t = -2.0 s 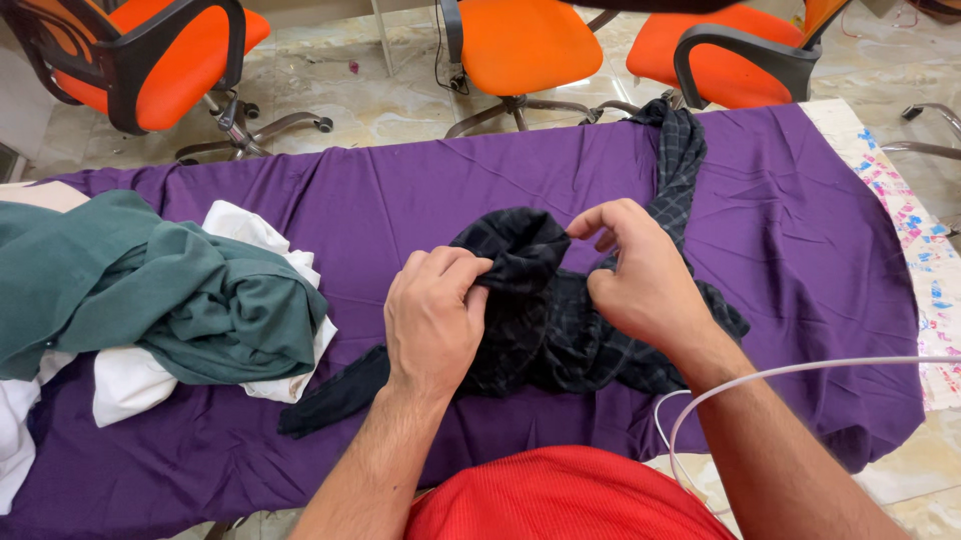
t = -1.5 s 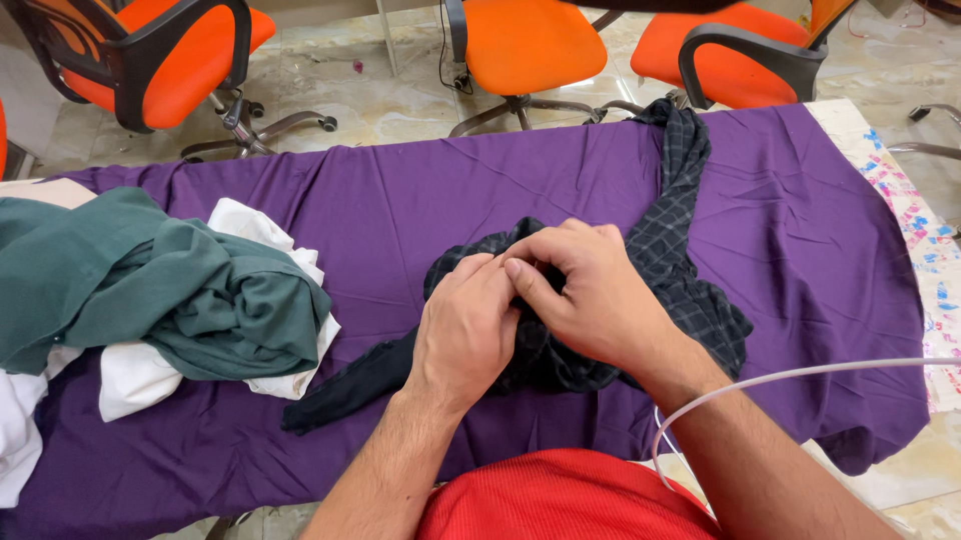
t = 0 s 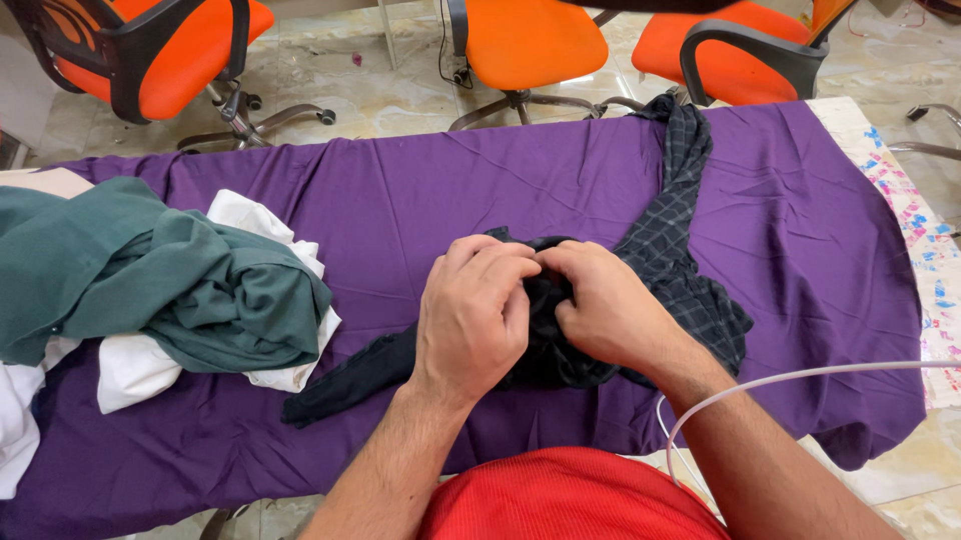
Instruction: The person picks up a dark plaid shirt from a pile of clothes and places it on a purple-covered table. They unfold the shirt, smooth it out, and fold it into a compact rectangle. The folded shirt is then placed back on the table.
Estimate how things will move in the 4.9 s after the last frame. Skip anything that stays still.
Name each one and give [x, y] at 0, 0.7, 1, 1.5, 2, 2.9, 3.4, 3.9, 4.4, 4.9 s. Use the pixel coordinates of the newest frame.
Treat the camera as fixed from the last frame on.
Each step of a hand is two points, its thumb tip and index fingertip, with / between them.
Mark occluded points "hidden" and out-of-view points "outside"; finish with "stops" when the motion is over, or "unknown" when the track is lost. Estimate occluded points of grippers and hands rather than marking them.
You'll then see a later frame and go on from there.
dark plaid shirt: [553, 322] [644, 285] [633, 275] [626, 278] [548, 327] [567, 304] [543, 317] [547, 318] [561, 327] [570, 329]
left hand: [513, 286]/[527, 271] [524, 319]/[529, 315] [501, 293]/[490, 296] [499, 313]/[483, 311] [493, 275]/[487, 268] [377, 220]/[380, 227] [486, 259]/[476, 254] [510, 268]/[508, 258] [491, 266]/[503, 254] [554, 316]/[550, 303]
right hand: [570, 303]/[535, 274] [536, 304]/[513, 276] [525, 321]/[490, 289] [517, 323]/[501, 283] [518, 293]/[512, 295] [629, 234]/[630, 235] [541, 264]/[548, 227] [563, 270]/[540, 253] [551, 272]/[541, 274] [554, 256]/[545, 268]

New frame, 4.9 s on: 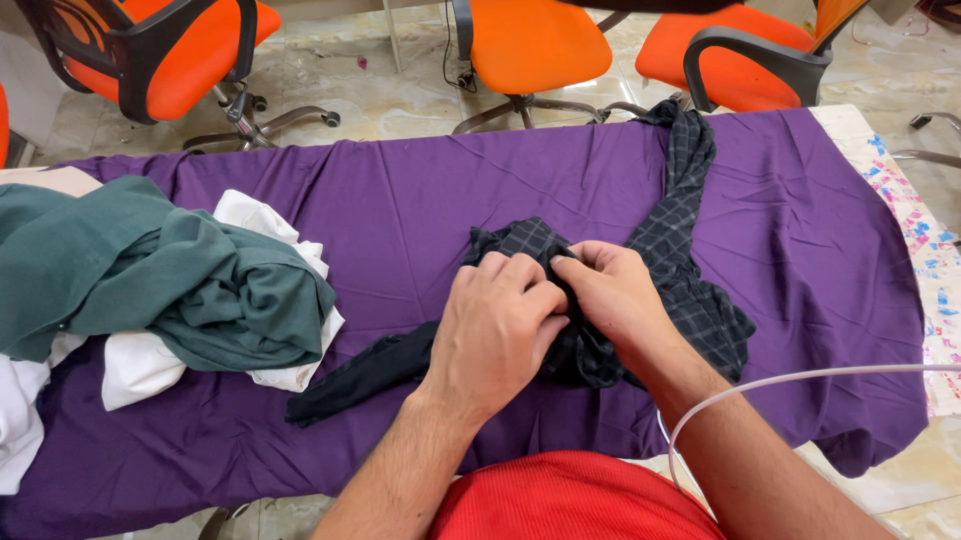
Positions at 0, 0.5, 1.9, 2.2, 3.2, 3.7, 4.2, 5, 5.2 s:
dark plaid shirt: [575, 330] [569, 333] [582, 265] [584, 270] [552, 328] [556, 328] [561, 330] [534, 305] [540, 306]
left hand: [560, 317]/[556, 304] [524, 326]/[521, 318] [513, 307]/[479, 324] [511, 306]/[483, 312] [499, 285]/[496, 282] [453, 259]/[464, 265] [489, 294]/[480, 258] [508, 276]/[506, 260] [496, 290]/[508, 264]
right hand: [559, 257]/[550, 269] [566, 243]/[550, 262] [533, 304]/[514, 306] [534, 305]/[521, 319] [550, 276]/[543, 294] [554, 275]/[552, 287] [567, 258]/[557, 284] [547, 288]/[541, 292] [557, 279]/[555, 281]

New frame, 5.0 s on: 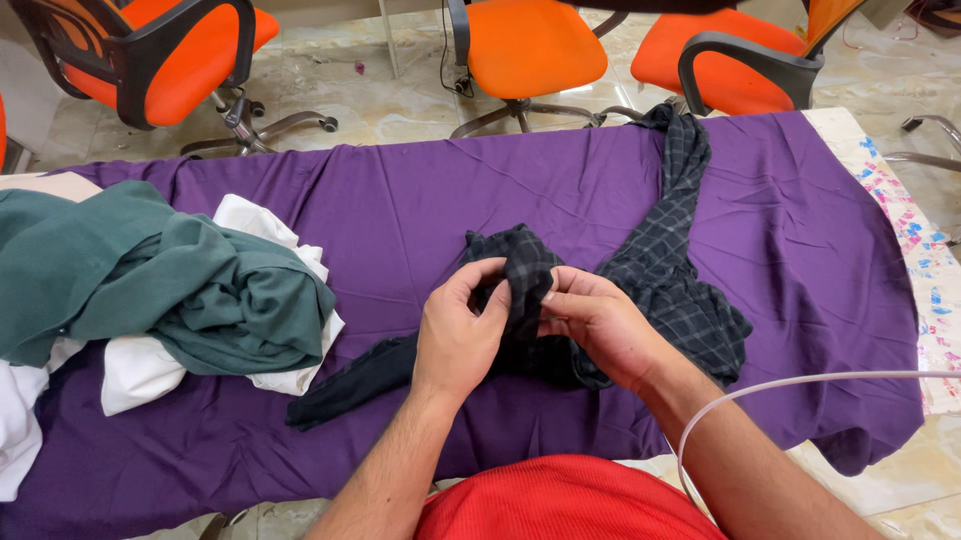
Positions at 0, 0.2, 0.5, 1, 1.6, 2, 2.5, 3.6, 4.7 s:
dark plaid shirt: [533, 307] [539, 308] [546, 314] [543, 308] [568, 311] [620, 293] [619, 293] [635, 294] [565, 322]
left hand: [507, 279]/[505, 263] [495, 293]/[507, 266] [519, 315]/[501, 300] [490, 288]/[482, 298] [387, 234]/[382, 262] [508, 276]/[492, 280] [513, 282]/[517, 292] [518, 319]/[507, 266] [504, 294]/[488, 269]
right hand: [545, 290]/[539, 294] [556, 281]/[554, 284] [560, 284]/[560, 285] [538, 346]/[522, 311] [624, 306]/[612, 266] [501, 335]/[504, 275] [516, 324]/[506, 295] [548, 314]/[531, 287] [576, 296]/[562, 275]

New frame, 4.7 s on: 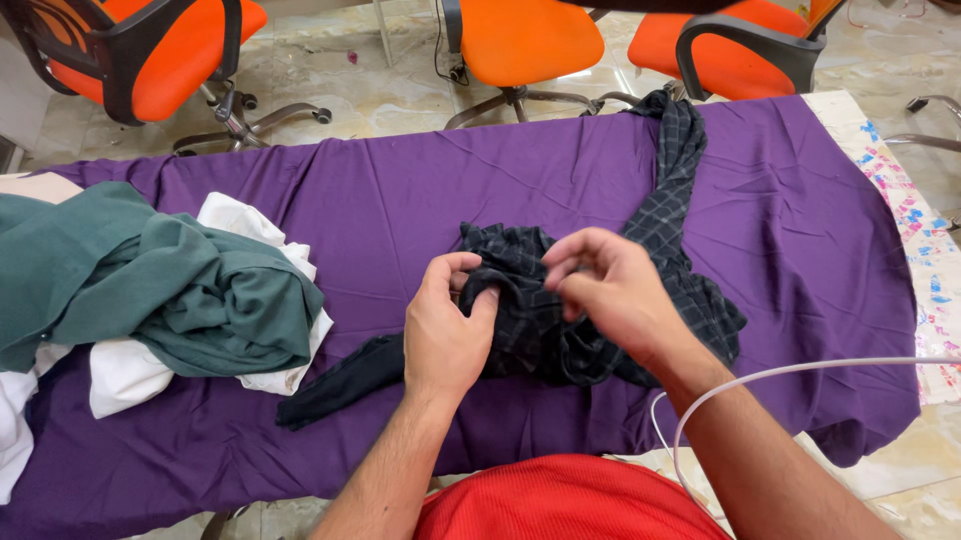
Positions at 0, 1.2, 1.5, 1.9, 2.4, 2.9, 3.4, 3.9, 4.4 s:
dark plaid shirt: [556, 315] [546, 325] [539, 310] [552, 310] [544, 332] [616, 289] [620, 287] [619, 287] [606, 293]
left hand: [493, 288]/[476, 263] [505, 305]/[490, 291] [496, 292]/[493, 292] [521, 292]/[505, 326] [501, 289]/[490, 299] [482, 285]/[458, 273] [492, 292]/[483, 286] [490, 310]/[495, 288] [480, 307]/[486, 292]
right hand: [566, 289]/[552, 268] [527, 285]/[528, 279] [534, 269]/[528, 270] [553, 258]/[530, 269] [519, 291]/[511, 271] [509, 297]/[521, 311] [512, 304]/[524, 305] [508, 317]/[515, 276] [493, 317]/[492, 289]

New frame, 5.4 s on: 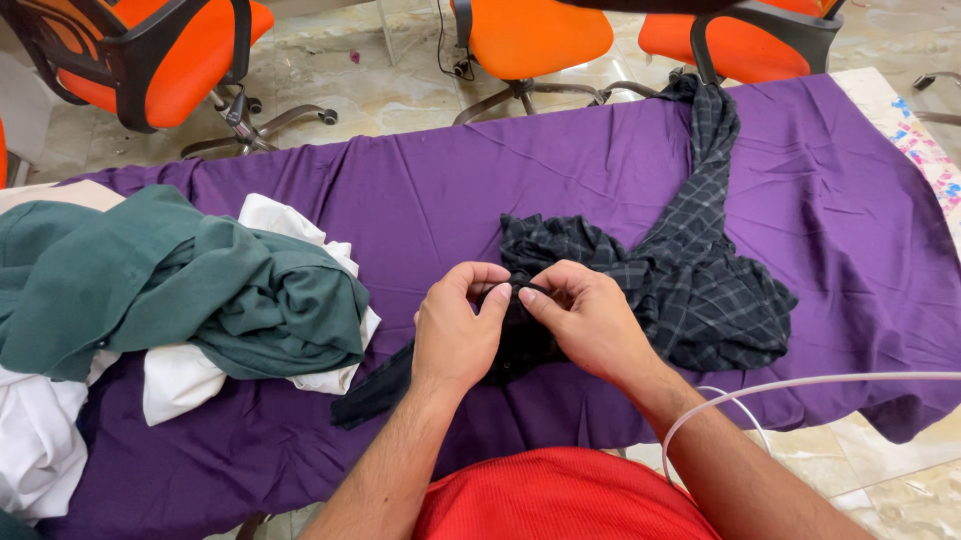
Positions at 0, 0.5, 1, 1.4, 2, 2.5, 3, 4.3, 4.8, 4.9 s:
dark plaid shirt: [643, 285] [671, 264] [689, 254] [687, 257] [674, 260] [668, 259] [676, 264] [620, 292] stops
left hand: [504, 286]/[498, 279] [551, 278]/[539, 285] [573, 280]/[559, 287] [559, 272]/[547, 275] [549, 280]/[540, 283] [550, 279]/[542, 280] [550, 281]/[539, 283] [576, 289]/[560, 292] [559, 314]/[556, 306] [545, 301]/[548, 290]
right hand: [525, 294]/[534, 300] [566, 281]/[567, 277] [584, 278]/[585, 275] [577, 272]/[578, 276] [565, 282]/[566, 287] [569, 275]/[567, 287] [566, 287]/[570, 287] [625, 220]/[617, 226] [655, 207]/[651, 206] [633, 237]/[627, 216]

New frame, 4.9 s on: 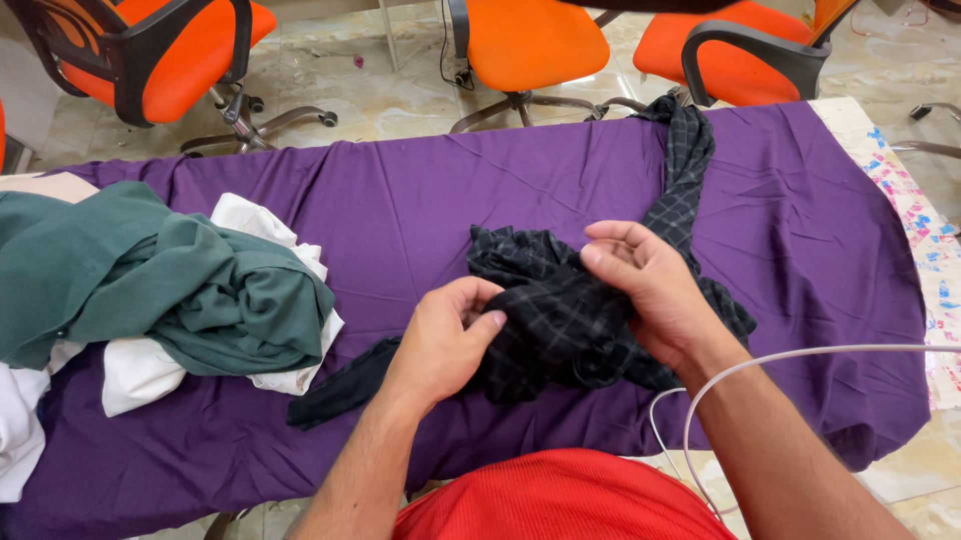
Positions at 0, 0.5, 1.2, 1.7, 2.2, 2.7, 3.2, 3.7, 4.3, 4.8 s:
dark plaid shirt: [583, 310] [574, 303] [555, 286] [550, 313] [550, 294] [552, 307] [550, 304] [536, 285] [538, 311] [527, 308]
left hand: [501, 313]/[506, 303] [541, 348]/[520, 327] [224, 161]/[256, 160] [513, 302]/[481, 281] [461, 252]/[474, 252] [474, 281]/[427, 234] [520, 313]/[507, 296] [414, 236]/[420, 215] [516, 297]/[508, 250] [493, 255]/[477, 254]
right hand: [589, 255]/[587, 234] [579, 278]/[561, 273] [571, 285]/[568, 249] [549, 283]/[525, 266] [531, 332]/[537, 252] [555, 275]/[555, 273] [550, 263]/[528, 267] [569, 304]/[579, 293] [542, 278]/[528, 307] [547, 321]/[558, 296]

